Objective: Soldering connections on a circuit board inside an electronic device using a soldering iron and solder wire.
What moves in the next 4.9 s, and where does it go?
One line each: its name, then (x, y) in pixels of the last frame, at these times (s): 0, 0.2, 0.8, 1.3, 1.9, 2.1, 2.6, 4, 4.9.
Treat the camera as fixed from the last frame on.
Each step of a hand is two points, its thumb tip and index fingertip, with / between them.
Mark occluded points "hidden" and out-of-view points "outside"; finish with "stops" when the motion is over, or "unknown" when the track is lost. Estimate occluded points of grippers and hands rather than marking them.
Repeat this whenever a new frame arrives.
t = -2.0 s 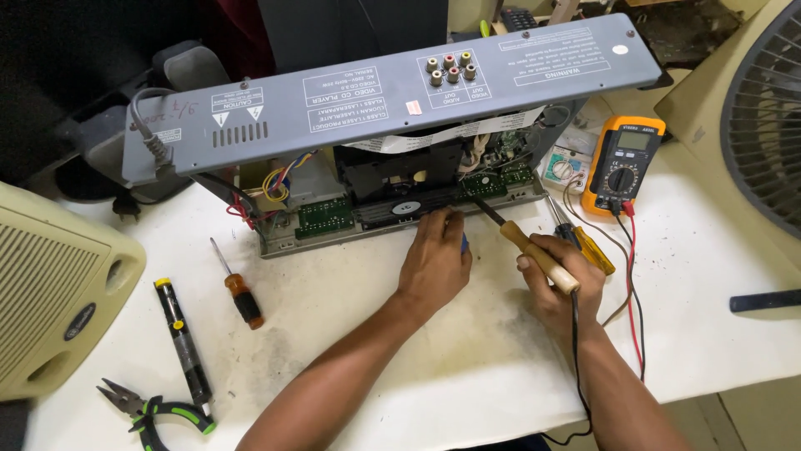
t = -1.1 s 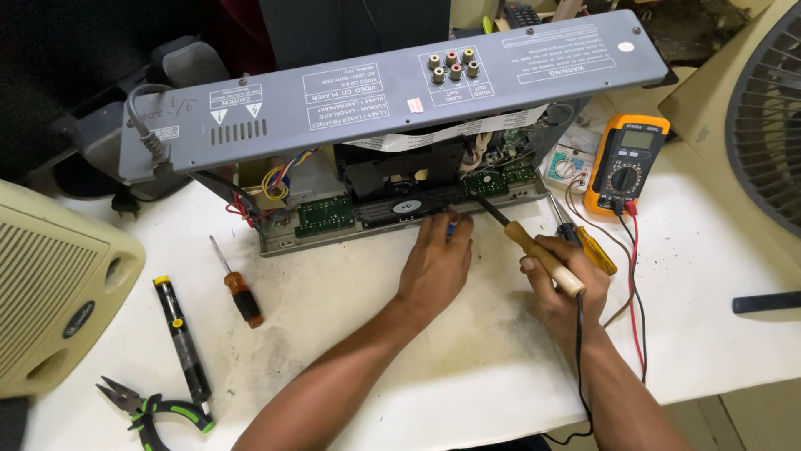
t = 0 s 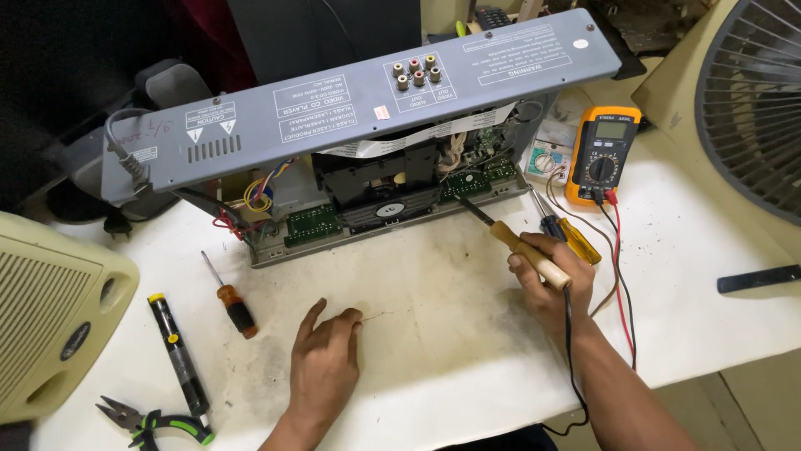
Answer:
left hand: (353, 324)/(356, 322) (354, 319)/(354, 311) (376, 322)/(369, 320) (380, 325)/(368, 320) (353, 372)/(356, 340) (369, 339)/(371, 326) (439, 264)/(433, 261) (431, 234)/(439, 225) (432, 233)/(440, 225)

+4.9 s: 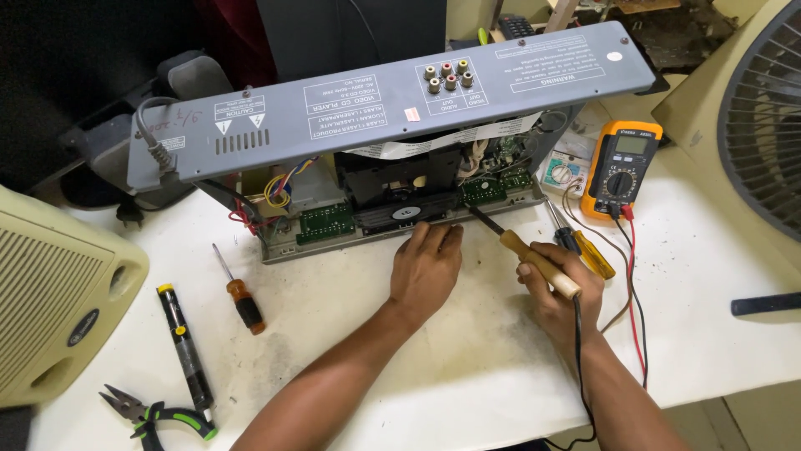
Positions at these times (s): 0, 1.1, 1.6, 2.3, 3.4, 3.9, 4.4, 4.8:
right hand: (521, 263)/(534, 247) (524, 263)/(536, 246) (522, 261)/(533, 246) (526, 261)/(536, 245) (524, 260)/(535, 246) (527, 261)/(538, 245) (527, 259)/(536, 245) (538, 253)/(543, 239)

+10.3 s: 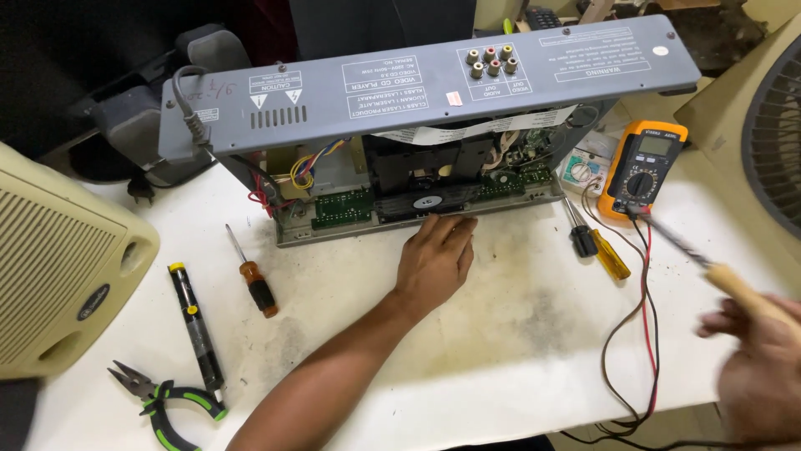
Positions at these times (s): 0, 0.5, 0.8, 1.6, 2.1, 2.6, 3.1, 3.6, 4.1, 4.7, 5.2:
soldering iron with wooden handle: (726, 278) (768, 286) (612, 277) (545, 238) (540, 235) (563, 248) (761, 329) (660, 282) (688, 281) (713, 289) (614, 302)
blue spool of solder wire: hidden hidden hidden (479, 253) (478, 252) (490, 288) (514, 359) (533, 358) (520, 347) (510, 345) (457, 260)
left hand: (467, 236)/(475, 219) (466, 238)/(475, 224) (469, 241)/(481, 231) (501, 251)/(483, 222) (497, 264)/(480, 218) (483, 257)/(486, 226) (567, 355)/(572, 349) (587, 359)/(593, 354) (574, 350)/(570, 338) (558, 343)/(551, 345) (466, 257)/(479, 252)
right hand: (751, 308)/(743, 280) (787, 317)/(784, 306) (624, 293)/(640, 278) (544, 244)/(554, 237) (540, 242)/(548, 235) (562, 269)/(578, 246) (671, 378)/(669, 357) (607, 356)/(650, 339) (617, 351)/(678, 334) (641, 348)/(705, 335) (642, 335)/(651, 277)

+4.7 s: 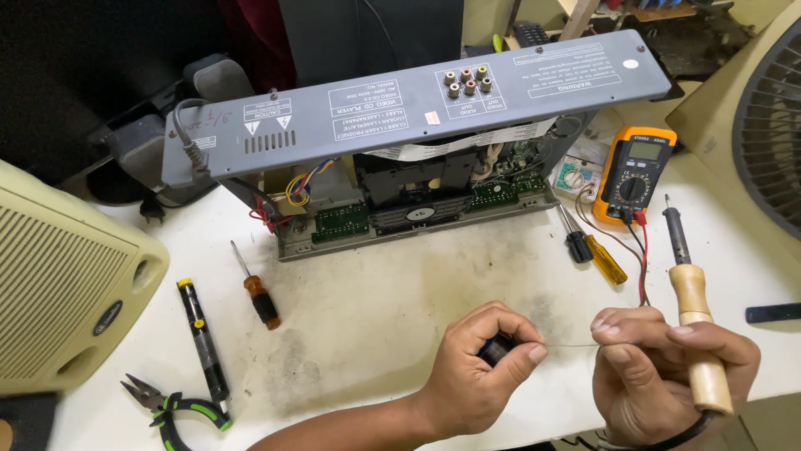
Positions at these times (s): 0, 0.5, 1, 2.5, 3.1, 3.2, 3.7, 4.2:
soldering iron with wooden handle: (690, 291) (600, 306) (567, 238) (548, 231) stops
blue spool of solder wire: (496, 350) (448, 268) hidden (457, 239) stops
left hand: (541, 346)/(536, 349) (456, 265)/(469, 260) (481, 255)/(479, 233) (479, 237)/(473, 221) stops
right hand: (624, 350)/(684, 335) (627, 338)/(637, 280) (571, 251)/(585, 232) (551, 242)/(568, 229) stops

